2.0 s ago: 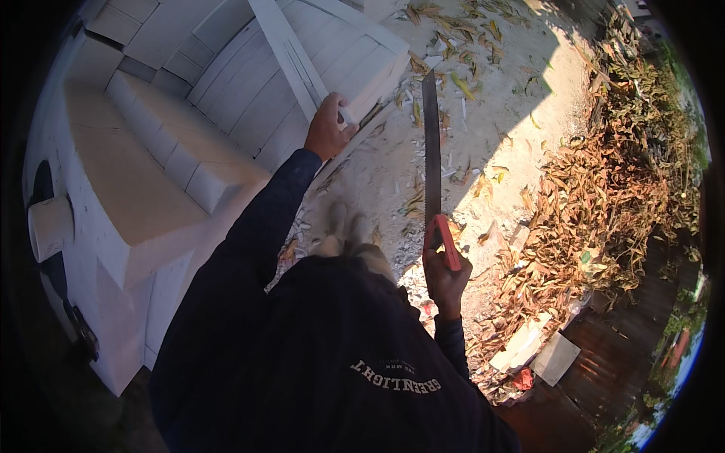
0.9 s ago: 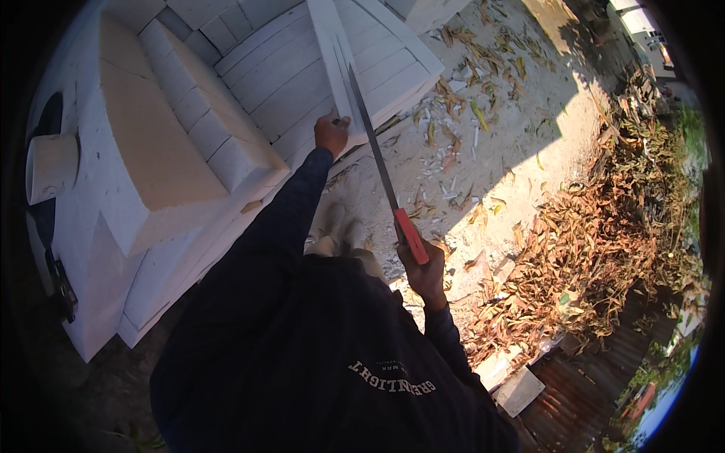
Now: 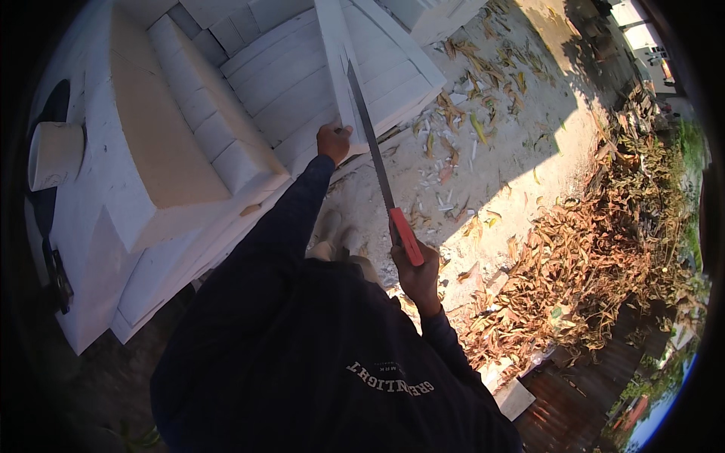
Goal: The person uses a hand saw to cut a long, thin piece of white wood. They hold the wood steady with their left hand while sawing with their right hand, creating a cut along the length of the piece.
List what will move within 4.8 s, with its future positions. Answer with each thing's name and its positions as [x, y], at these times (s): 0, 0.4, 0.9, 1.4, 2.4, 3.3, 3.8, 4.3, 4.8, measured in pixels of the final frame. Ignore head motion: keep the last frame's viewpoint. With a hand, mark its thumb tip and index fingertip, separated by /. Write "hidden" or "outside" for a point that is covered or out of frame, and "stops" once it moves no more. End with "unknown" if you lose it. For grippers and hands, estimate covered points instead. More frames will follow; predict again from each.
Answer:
hand saw with red handle: [377, 162] [383, 159] [376, 152] [375, 150] [427, 173] [473, 213] [461, 216] [455, 232] [461, 224]
left hand: [350, 129]/[340, 120] [350, 128]/[340, 117] [351, 129]/[343, 120] [349, 128]/[344, 123] [350, 105]/[339, 78] [343, 93]/[344, 59] [343, 92]/[342, 55] [381, 99]/[374, 72] [365, 131]/[354, 108]
right hand: [396, 247]/[399, 249] [399, 243]/[401, 245] [394, 233]/[399, 236] [390, 233]/[393, 217] [432, 268]/[436, 278] [445, 284]/[441, 287] [434, 286]/[432, 293] [437, 290]/[435, 280] [438, 289]/[436, 286]

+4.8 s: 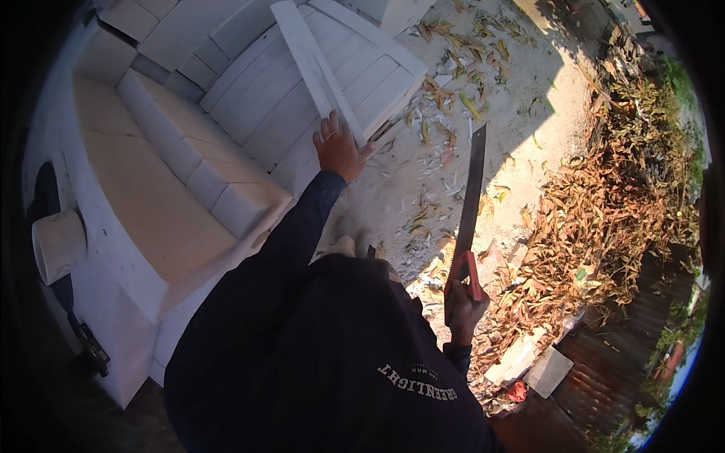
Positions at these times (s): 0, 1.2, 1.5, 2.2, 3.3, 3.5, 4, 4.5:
hand saw with red handle: [469, 216] [386, 212] [388, 204] [443, 182] [443, 123] [444, 123] [467, 141] [488, 161]
long thin white plank: [315, 70] [319, 82] [314, 75] [309, 74] [313, 75] [311, 75] [325, 82] [340, 86]
left hand: [357, 140]/[340, 119] [324, 140]/[323, 139] [325, 139]/[325, 138] [323, 131]/[319, 132] [339, 66]/[291, 72] [331, 62]/[288, 66] [330, 86]/[303, 69] [320, 93]/[346, 72]
right hand: [457, 285]/[454, 282] [400, 286]/[407, 254] [411, 280]/[414, 251] [449, 268]/[450, 269] [467, 184]/[466, 179] [467, 182]/[466, 174] [478, 191]/[477, 192] [489, 211]/[490, 208]

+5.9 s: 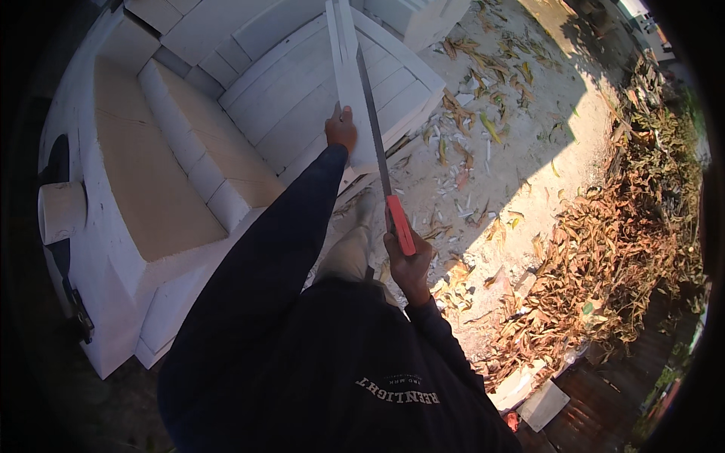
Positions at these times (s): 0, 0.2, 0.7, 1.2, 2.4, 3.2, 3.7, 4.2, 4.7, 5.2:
hand saw with red handle: [378, 151] [371, 151] [367, 143] [369, 140] [367, 142] [368, 136] [369, 142] [367, 140] [370, 142] [366, 136]
right hand: [389, 237]/[398, 212] [378, 232]/[387, 207] [373, 221]/[381, 197] [380, 215]/[384, 196] [379, 213]/[380, 197] [376, 210]/[378, 196] [374, 219]/[380, 193] [375, 215]/[379, 196] [379, 218]/[379, 208] [380, 210]/[382, 201]

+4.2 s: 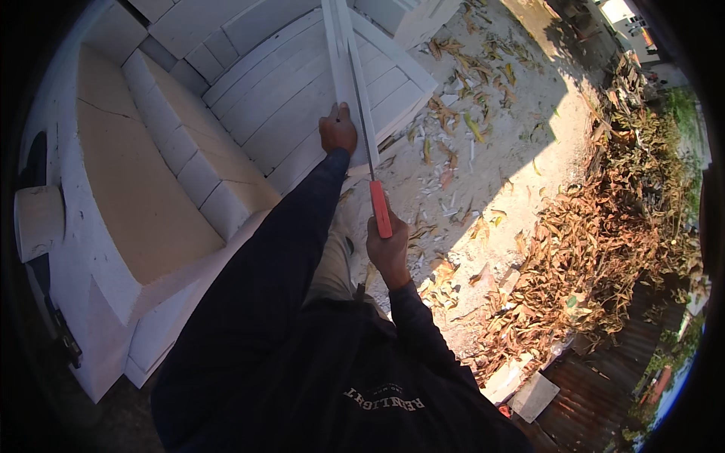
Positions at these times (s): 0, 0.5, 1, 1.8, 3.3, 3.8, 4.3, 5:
hand saw with red handle: [366, 139] [368, 141] [364, 134] [362, 109] [362, 97] [365, 113] [363, 109] [364, 123]
right hand: [375, 216]/[378, 197] [379, 220]/[378, 209] [380, 211]/[381, 202] [376, 186]/[377, 188] [381, 169]/[378, 166] [377, 180]/[381, 188] [376, 181]/[376, 182] [376, 196]/[378, 200]

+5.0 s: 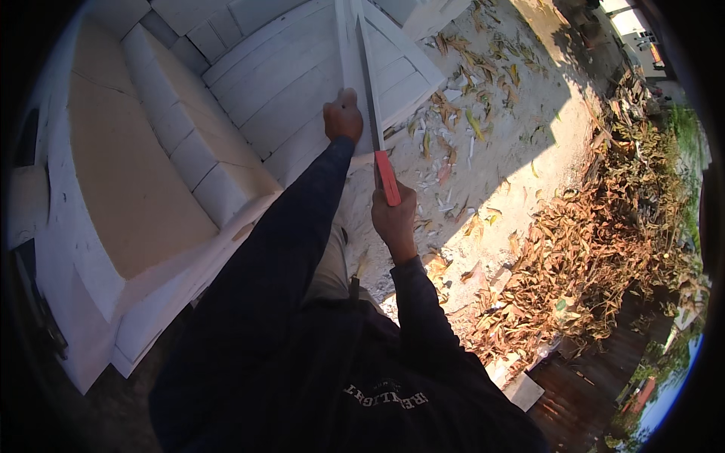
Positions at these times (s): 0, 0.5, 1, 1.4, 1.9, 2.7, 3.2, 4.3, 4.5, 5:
hand saw with red handle: [372, 110] [372, 95] [369, 83] [369, 84] [375, 103] [369, 86] [373, 85] [372, 98] [374, 103] [378, 132]
right hand: [379, 187]/[380, 191] [380, 166]/[380, 170] [379, 157]/[379, 159] [382, 158]/[383, 161] [384, 176]/[385, 181] [380, 159]/[382, 165] [391, 160]/[389, 162] [392, 179]/[392, 184] [393, 175]/[393, 182] [395, 203]/[398, 211]

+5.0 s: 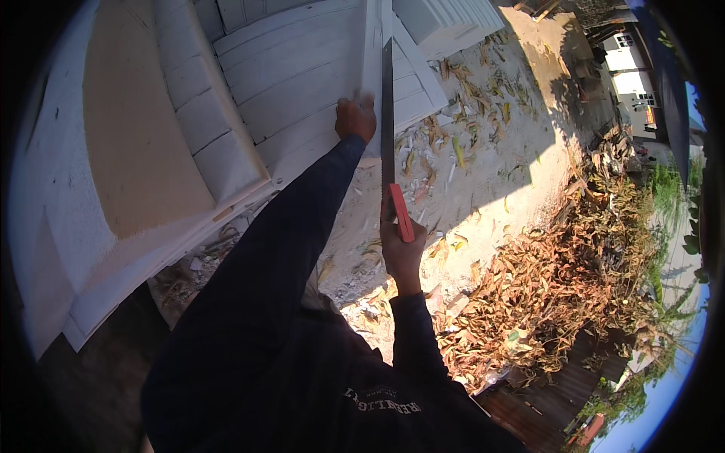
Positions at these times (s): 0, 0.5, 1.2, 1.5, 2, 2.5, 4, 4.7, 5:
hand saw with red handle: [387, 140] [391, 114] [392, 106] [392, 130] [390, 130] [389, 109] [390, 126] [394, 114] [386, 176]
right hand: [389, 213]/[390, 221] [393, 195]/[394, 203] [393, 173]/[396, 190] [391, 212]/[391, 216] [382, 207]/[382, 213] [391, 193]/[390, 195] [389, 209]/[388, 209] [393, 184]/[394, 189] [386, 247]/[385, 249]

